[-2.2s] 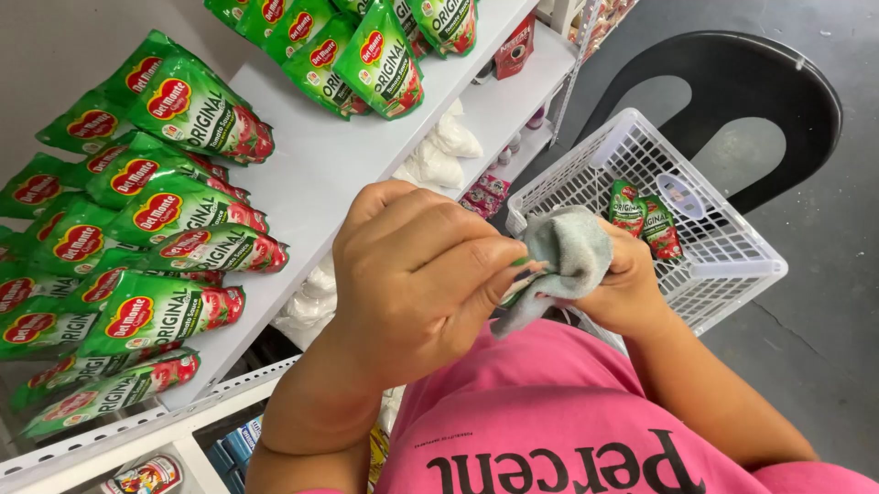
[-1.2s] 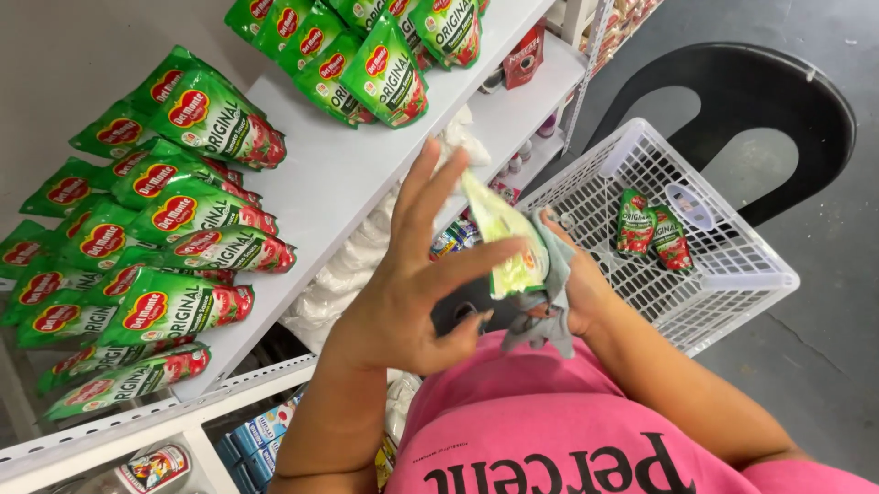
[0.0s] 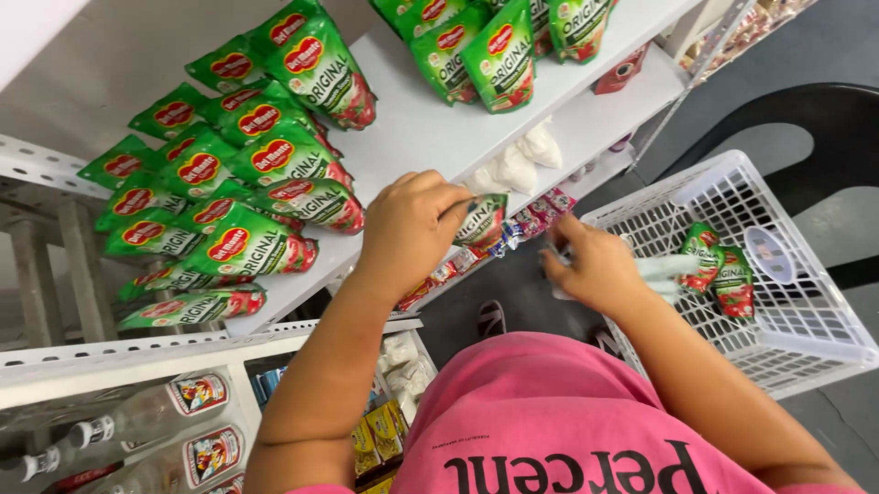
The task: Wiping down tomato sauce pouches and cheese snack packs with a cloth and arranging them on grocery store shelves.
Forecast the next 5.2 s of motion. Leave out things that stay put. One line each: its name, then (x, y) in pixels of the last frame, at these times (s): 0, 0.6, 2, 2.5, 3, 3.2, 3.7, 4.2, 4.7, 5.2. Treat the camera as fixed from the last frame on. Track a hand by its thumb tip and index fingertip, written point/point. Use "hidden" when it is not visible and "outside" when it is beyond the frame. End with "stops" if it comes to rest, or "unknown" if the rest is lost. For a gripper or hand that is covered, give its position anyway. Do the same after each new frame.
grey cloth: (646, 274) (423, 190) (708, 402) (711, 401) (819, 378) (760, 317) (719, 254) (660, 248) (702, 237) (646, 221)
green tomato sauce pouch: (478, 222) (371, 118) hidden hidden hidden hidden (351, 108) stops
green tomato sauce pouch: (700, 257) (700, 257) (700, 257) (684, 283) (709, 302) (787, 308) (701, 304) (663, 304) (656, 278) (634, 237)
left hand: (466, 203)/(470, 200) (340, 93)/(340, 85) (625, 307)/(622, 294) (655, 309)/(643, 302) (657, 327)/(657, 303) (668, 358)/(679, 313) (649, 345)/(652, 272) (608, 356)/(628, 272) (599, 336)/(614, 244) (605, 311)/(612, 173)
right hand: (543, 260)/(561, 246) (388, 152)/(401, 118) (733, 413)/(734, 398) (735, 431)/(721, 405) (792, 404)/(789, 395) (719, 377)/(742, 351) (702, 308)/(711, 270) (657, 257)/(656, 229) (776, 270)/(675, 227) (640, 301)/(627, 240)

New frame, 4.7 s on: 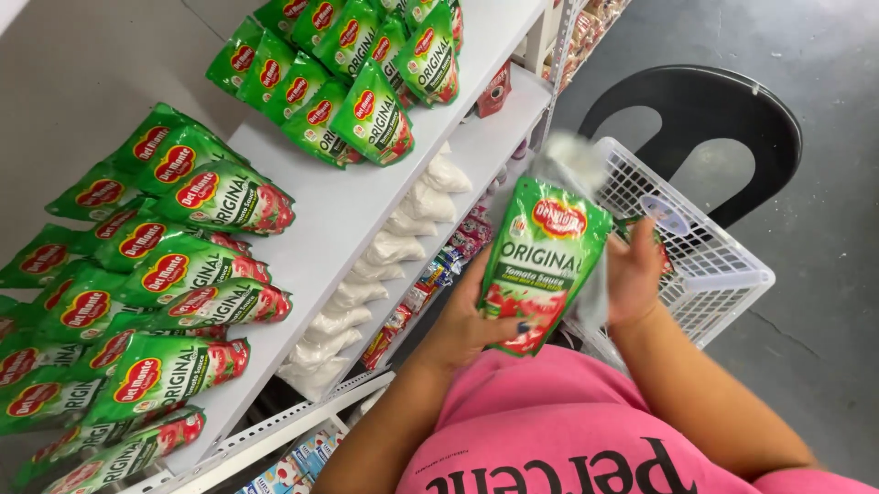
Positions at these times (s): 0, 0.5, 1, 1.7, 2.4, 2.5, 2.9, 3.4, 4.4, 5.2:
grey cloth: (584, 206) (513, 219) (437, 223) (430, 247) (491, 228) (516, 227) (499, 254) (511, 277) (410, 280) (352, 248)
green tomato sauce pouch: (540, 268) (480, 251) (414, 267) (369, 242) (406, 225) (426, 189) (380, 229) (401, 225) (324, 251) (259, 217)
left hand: (527, 333)/(511, 241) (492, 323)/(460, 190) (372, 235)/(451, 193) (335, 251)/(359, 198) (355, 272)/(297, 219) (399, 278)/(293, 247) (290, 240)/(320, 189) (296, 229)/(333, 178) (295, 260)/(302, 250) (241, 223)/(228, 193)
right hand: (649, 214)/(561, 204) (531, 295)/(508, 239) (433, 348)/(404, 257) (440, 322)/(418, 255) (515, 236)/(508, 201) (548, 180)/(524, 170) (487, 213)/(469, 197) (509, 213)/(494, 189) (358, 263)/(367, 234) (326, 239)/(315, 196)

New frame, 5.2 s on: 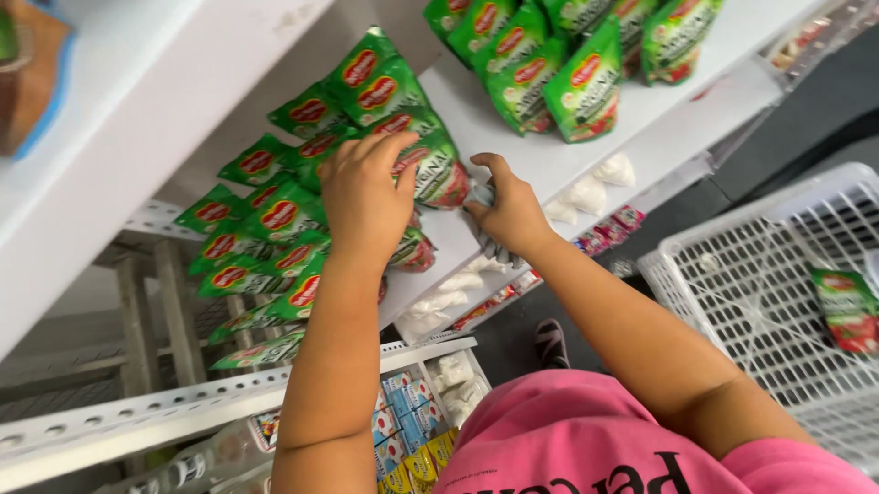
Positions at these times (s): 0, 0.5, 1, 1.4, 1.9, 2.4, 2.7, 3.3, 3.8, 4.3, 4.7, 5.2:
grey cloth: (490, 226) (728, 373) (771, 475) (764, 462) (826, 464) (757, 356) (656, 382) (694, 326) (627, 324) (605, 320) (633, 367) (627, 379)
green tomato sauce pouch: (433, 172) (399, 183) stops
green tomato sauce pouch: (847, 310) (847, 310) (847, 310) outside outside outside (823, 437) (664, 424) (620, 353) (610, 296) (658, 340) (627, 329)
left hand: (413, 172)/(416, 140) (706, 353)/(739, 337) (725, 366)/(717, 357) (761, 355)/(738, 309) (711, 372)/(736, 372) (680, 341)/(700, 357) (627, 337)/(621, 352) (586, 292)/(648, 308) (573, 258)/(631, 284) (567, 258)/(597, 222) (588, 266)/(603, 245) (566, 241)/(596, 256)
right hand: (468, 208)/(475, 163) (776, 383)/(756, 364) (788, 479)/(779, 468) (760, 467)/(747, 454) (774, 465)/(787, 448) (763, 395)/(764, 374) (660, 411)/(645, 401) (625, 393)/(617, 331) (603, 376)/(581, 320) (559, 384)/(606, 307) (651, 341)/(639, 308) (604, 365)/(603, 336)

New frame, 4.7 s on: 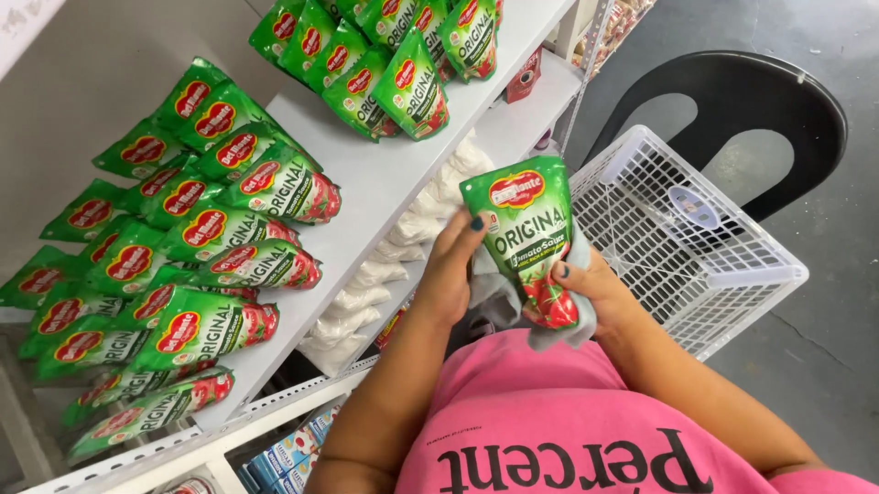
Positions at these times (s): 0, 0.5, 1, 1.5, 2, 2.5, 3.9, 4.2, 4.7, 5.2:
grey cloth: (549, 302) (548, 315) (537, 292) (522, 327) (536, 345) (575, 174) (485, 295) (431, 277) (527, 277) (600, 276)
green tomato sauce pouch: (529, 240) (500, 240) (483, 216) (488, 215) (549, 268) (513, 246) (414, 233) (312, 246) (306, 226) (256, 239)
left hand: (480, 220)/(491, 200) (448, 198)/(482, 207) (405, 201)/(432, 180) (409, 202)/(434, 179) (483, 232)/(516, 237) (544, 257)/(504, 234) (372, 218)/(392, 192) (281, 248)/(322, 242) (331, 291)/(328, 272) (505, 325)/(509, 299)
right hand: (556, 272)/(539, 248) (524, 309)/(517, 283) (555, 289)/(538, 253) (533, 297)/(512, 272) (552, 290)/(533, 284) (553, 269)/(558, 182) (461, 257)/(454, 235) (399, 289)/(389, 210) (336, 255)/(338, 218) (604, 279)/(615, 256)

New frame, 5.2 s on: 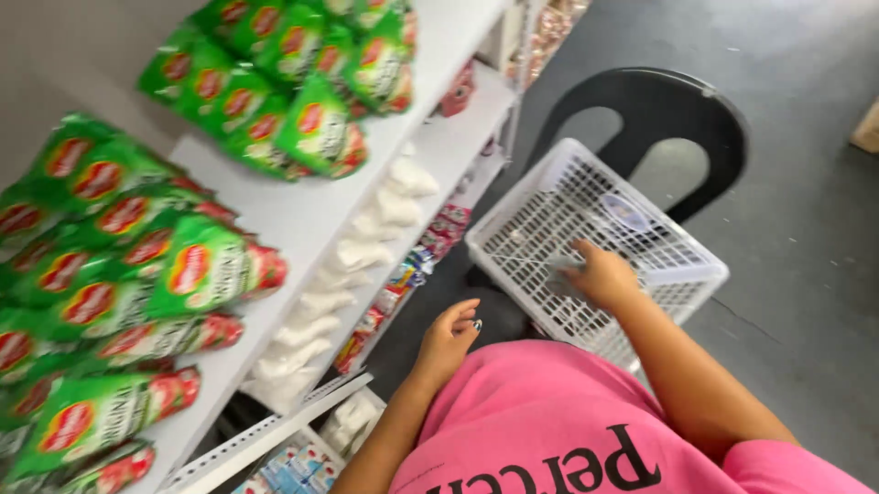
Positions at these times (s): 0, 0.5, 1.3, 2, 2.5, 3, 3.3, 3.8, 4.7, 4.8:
grey cloth: (563, 272) (677, 339) (709, 244) (684, 272) (684, 262) (688, 248) (658, 163) (394, 37) (640, 186) (659, 244)
white plastic basket: (595, 254) (599, 266) (630, 185) (608, 208) (600, 200) (602, 183) (621, 172) stops
black plastic chair: (643, 130) (642, 135) (695, 61) (706, 71) (688, 52) stops
bunch of green tomato sauce pouches: (323, 103) (323, 103) (323, 103) (323, 103) (323, 103) (323, 103) (323, 103) (328, 64) (568, 170) (594, 218)
left hand: (476, 331)/(477, 305) (512, 284)/(481, 274) (541, 213)/(508, 212) (518, 245)/(526, 239) (518, 251)/(516, 232) (502, 261)/(494, 241) (358, 198)/(328, 166) (330, 80)/(243, 18) (564, 157)/(559, 161) (602, 203)/(601, 202)
right hand: (567, 274)/(575, 251) (651, 349)/(670, 351) (688, 252)/(704, 252) (681, 278)/(693, 268) (683, 262)/(693, 254) (681, 235)/(693, 240) (657, 128)/(668, 133) (372, 47)/outside (628, 159)/(622, 157) (654, 214)/(654, 203)

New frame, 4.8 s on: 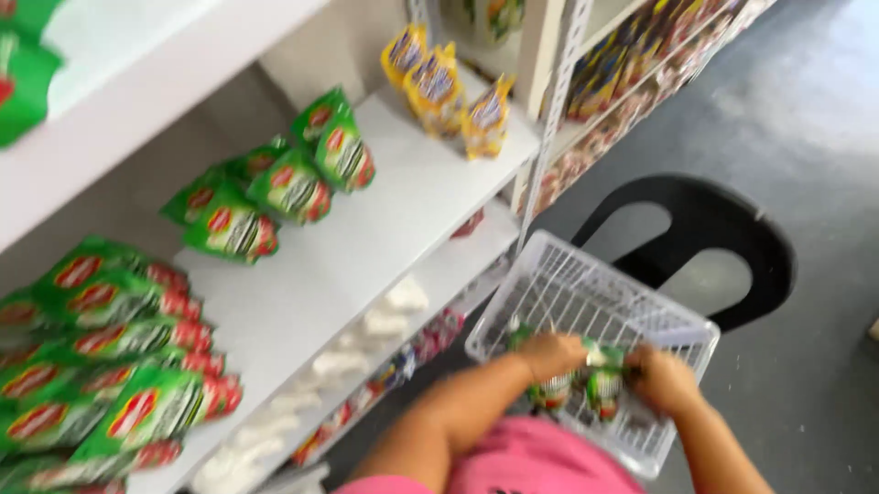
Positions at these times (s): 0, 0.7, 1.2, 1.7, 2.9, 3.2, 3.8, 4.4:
grey cloth: (635, 409) (481, 267) (369, 163) (392, 138) (595, 338) (491, 172) (580, 300) (538, 272)
bunch of green tomato sauce pouches: (570, 373) (635, 318) stops
bunch of green tomato sauce pouches: (282, 185) (282, 185) (296, 159) (308, 171) (593, 310) (579, 243) stops
bunch of yellow Cheez Whiz packs: (446, 93) (446, 93) (446, 93) (446, 93) (446, 93) (419, 97) (545, 263) (563, 288)
left hand: (579, 359)/(579, 357) (426, 238)/(424, 232) (298, 144)/(264, 126) (311, 165)/(306, 167) (578, 302)/(590, 293) (398, 122)/(364, 97) (542, 278)/(533, 258) (538, 298)/(528, 286)
right hand: (631, 376)/(632, 363) (546, 275)/(539, 253) (350, 135)/(322, 105) (326, 129)/(323, 130) (591, 305)/(589, 288) (480, 140)/(485, 75) (553, 258)/(545, 248) (551, 270)/(561, 234)

